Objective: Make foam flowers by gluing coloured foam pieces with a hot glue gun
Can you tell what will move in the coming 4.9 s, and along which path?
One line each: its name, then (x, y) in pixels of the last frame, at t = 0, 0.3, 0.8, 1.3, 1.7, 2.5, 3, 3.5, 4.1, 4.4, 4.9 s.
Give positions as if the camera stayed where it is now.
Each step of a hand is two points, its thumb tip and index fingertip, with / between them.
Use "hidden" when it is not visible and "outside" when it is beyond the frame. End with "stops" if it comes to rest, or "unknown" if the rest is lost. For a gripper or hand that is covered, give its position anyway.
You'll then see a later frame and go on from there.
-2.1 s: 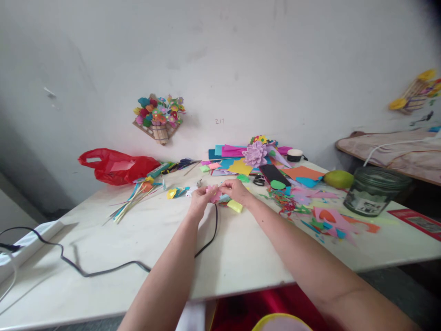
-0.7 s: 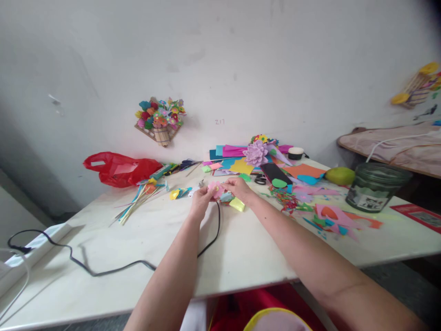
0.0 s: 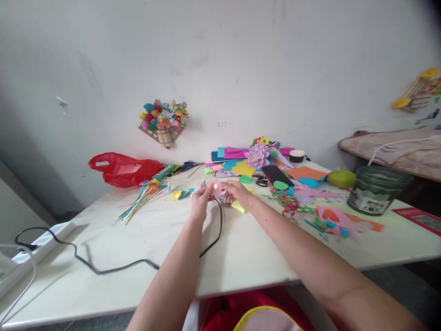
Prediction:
right hand: (221, 184)/(219, 189) (214, 196)/(220, 200) (233, 172)/(229, 179) (218, 187)/(223, 193) (219, 187)/(222, 191) (218, 192)/(222, 194) (218, 190)/(222, 194) (220, 188)/(221, 193) (218, 189)/(221, 194) (218, 192)/(221, 195) (221, 193)/(219, 195)

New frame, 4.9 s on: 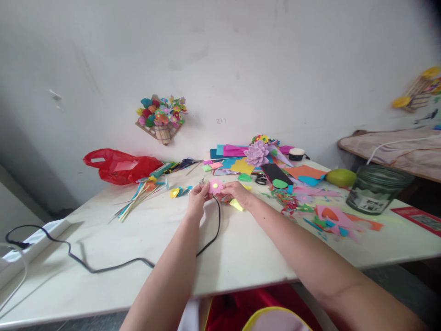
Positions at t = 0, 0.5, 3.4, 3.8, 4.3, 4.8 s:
pink foam flower with yellow centre: (216, 187) (216, 186) (171, 200) stops
left hand: (209, 184)/(208, 190) (208, 184)/(208, 190) (197, 188)/(199, 186) (220, 200)/(219, 194) (208, 202)/(214, 196) (231, 197)/(228, 190)
right hand: (219, 191)/(217, 193) (222, 190)/(218, 191) (237, 174)/(239, 179) (239, 182)/(239, 184) (244, 185)/(247, 189) (253, 184)/(249, 184)

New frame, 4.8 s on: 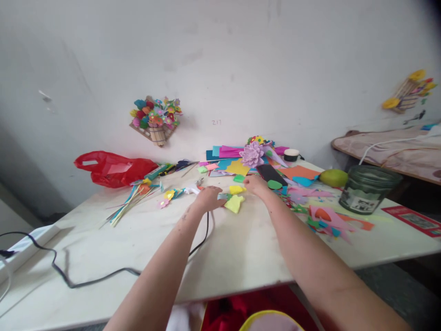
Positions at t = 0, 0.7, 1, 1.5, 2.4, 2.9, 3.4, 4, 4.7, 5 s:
left hand: (225, 200)/(223, 192) (237, 198)/(231, 183) (209, 189)/(208, 185) (236, 207)/(232, 197) (234, 203)/(230, 195) (235, 203)/(230, 194) (236, 203)/(233, 194) (234, 202)/(231, 193) (233, 201)/(229, 192) (236, 204)/(232, 193)
right hand: (248, 186)/(244, 185) (246, 183)/(244, 186) (244, 185)/(244, 187) (244, 199)/(242, 201) (234, 198)/(240, 198) (232, 199)/(238, 198) (235, 200)/(240, 195) (236, 188)/(241, 190) (237, 189)/(238, 186) (235, 182)/(237, 184)

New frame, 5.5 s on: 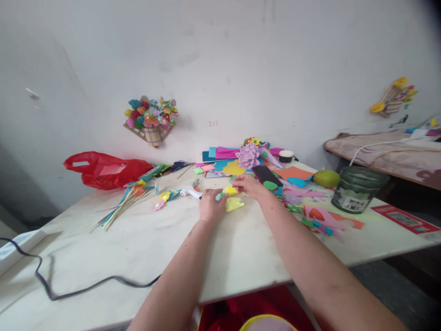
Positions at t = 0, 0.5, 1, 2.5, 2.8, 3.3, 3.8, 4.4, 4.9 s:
left hand: (226, 195)/(223, 191) (211, 196)/(209, 196) (214, 200)/(209, 199) (221, 188)/(220, 198) (219, 188)/(219, 196) (217, 188)/(218, 196) (218, 187)/(223, 195) (211, 185)/(215, 197) (211, 188)/(210, 195)
right hand: (231, 182)/(234, 183) (230, 179)/(233, 183) (228, 184)/(229, 186) (222, 191)/(222, 192) (221, 191)/(219, 192) (225, 187)/(220, 185) (217, 184)/(218, 188) (213, 187)/(212, 193) (218, 184)/(217, 182)

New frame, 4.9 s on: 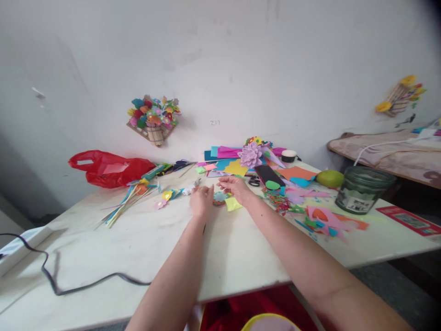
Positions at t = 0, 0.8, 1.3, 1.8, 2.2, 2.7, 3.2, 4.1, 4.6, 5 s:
small neon yellow packet: (233, 204) (236, 201) (237, 202) (236, 204) (244, 203) (244, 205) (244, 205) (244, 205) hidden hidden
tiny pale flower-centre piece: (220, 185) hidden hidden hidden hidden hidden (227, 190) (220, 187) hidden hidden
left hand: (213, 187)/(212, 194) (238, 204)/(234, 193) (240, 210)/(233, 198) (225, 198)/(221, 196) (222, 199)/(222, 196) (226, 202)/(223, 196) (224, 193)/(225, 191) (217, 185)/(218, 178) (215, 183)/(219, 177) (213, 183)/(219, 178)
right hand: (220, 184)/(220, 181) (229, 184)/(232, 185) (230, 180)/(234, 183) (228, 187)/(225, 187) (232, 195)/(231, 196) (231, 195)/(230, 194) (228, 189)/(227, 191) (222, 186)/(216, 181) (217, 188)/(212, 182) (216, 188)/(210, 182)

